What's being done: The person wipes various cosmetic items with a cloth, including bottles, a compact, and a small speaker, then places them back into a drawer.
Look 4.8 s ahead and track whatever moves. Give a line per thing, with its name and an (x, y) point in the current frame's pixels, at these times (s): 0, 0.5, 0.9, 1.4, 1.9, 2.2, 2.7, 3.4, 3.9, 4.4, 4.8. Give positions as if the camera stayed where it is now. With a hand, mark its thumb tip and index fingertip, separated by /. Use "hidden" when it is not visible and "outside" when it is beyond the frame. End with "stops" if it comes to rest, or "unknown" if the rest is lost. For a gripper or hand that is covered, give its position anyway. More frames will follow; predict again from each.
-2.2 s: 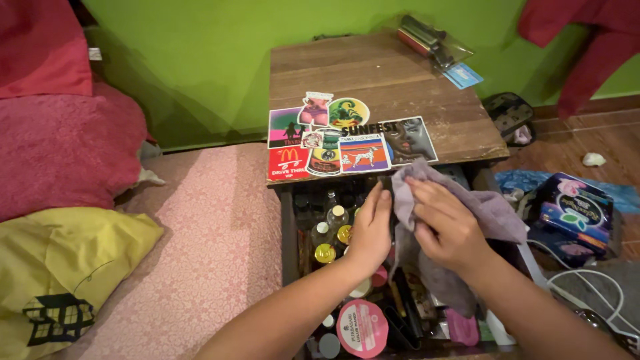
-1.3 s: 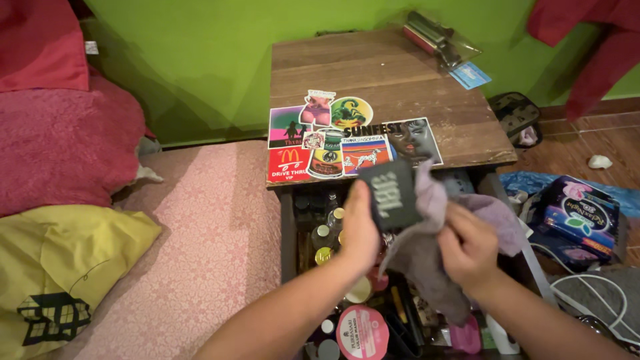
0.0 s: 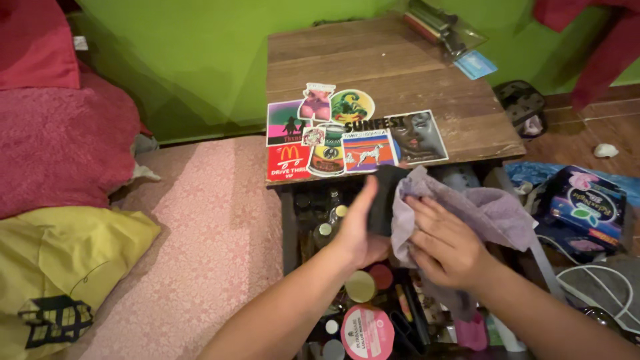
lilac cleaning cloth: (455, 222) (440, 238) (432, 229) (441, 231) (444, 224) (451, 230) (510, 206) (563, 275) (572, 264) (515, 233) (502, 207)
black JBL speaker: (386, 202) (402, 210) (388, 189) (388, 187) (393, 183) (396, 190) (439, 276) (459, 303) (468, 312) (463, 306) (463, 306)
left hand: (371, 177)/(410, 179) (371, 187)/(383, 169) (375, 181)/(360, 153) (371, 175)/(357, 145) (384, 175)/(367, 145) (386, 184)/(375, 160) (452, 259)/(439, 233) (450, 288)/(437, 272) (454, 301)/(444, 283) (451, 183)/(461, 172) (453, 62)/(457, 57)
right hand: (420, 242)/(418, 231) (430, 212)/(451, 165) (432, 208)/(429, 180) (440, 207)/(429, 190) (439, 201)/(432, 186) (443, 198)/(439, 196) (554, 151)/(552, 128) (493, 232)/(476, 215) (481, 286)/(460, 264) (487, 183)/(484, 163) (473, 153)/(480, 135)

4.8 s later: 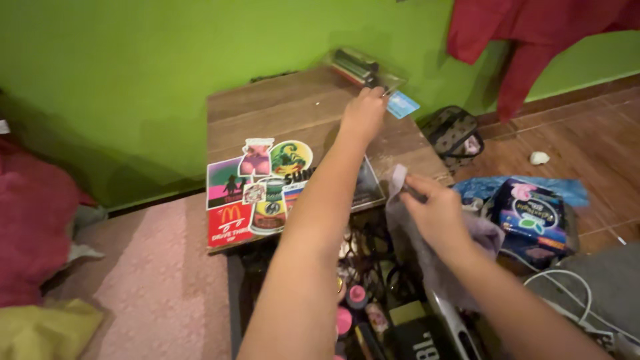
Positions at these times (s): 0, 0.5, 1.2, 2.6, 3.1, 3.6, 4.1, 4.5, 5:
lilac cleaning cloth: (440, 245) (440, 244) (432, 266) (422, 264) (433, 272) (407, 282) (501, 264) (510, 255) (501, 249)
clear plastic pouch of cosmetics: (364, 72) (365, 74) (311, 242) (371, 281) (373, 299) (328, 262) (355, 339) (414, 305) (435, 299)
left hand: (379, 109)/(382, 104) (370, 105)/(370, 101) (305, 276)/(304, 254) (347, 303)/(352, 269) (347, 318)/(341, 261) (349, 253)/(344, 229) (353, 313)/(360, 320) (417, 299)/(411, 289) (441, 291)/(437, 293)
right hand: (405, 195)/(409, 177) (405, 196)/(410, 181) (396, 214)/(388, 203) (425, 230)/(405, 222) (402, 239)/(399, 222) (392, 243)/(390, 224) (502, 196)/(500, 178) (532, 187)/(523, 170) (526, 184)/(511, 168)

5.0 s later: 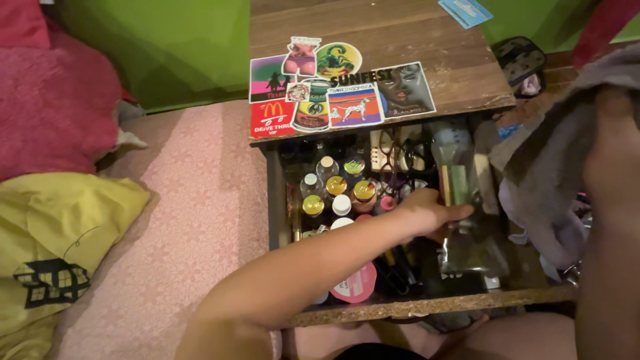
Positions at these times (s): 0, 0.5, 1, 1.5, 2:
lilac cleaning cloth: (555, 165) (554, 167) (496, 178) (466, 169) (470, 179)
clear plastic pouch of cosmetics: (468, 210) (474, 212) (471, 247) stops
light blue card: (465, 11) (465, 11) (465, 11) (465, 11) (441, 31)
left hand: (473, 209)/(466, 213) (490, 225)/(472, 220) (444, 253)/(442, 233) (430, 103)/(435, 94) (454, 75)/(447, 52)
right hand: (611, 92)/(595, 77) (614, 91)/(596, 78) (444, 194)/(446, 171) (455, 170)/(457, 145) (454, 181)/(456, 156)

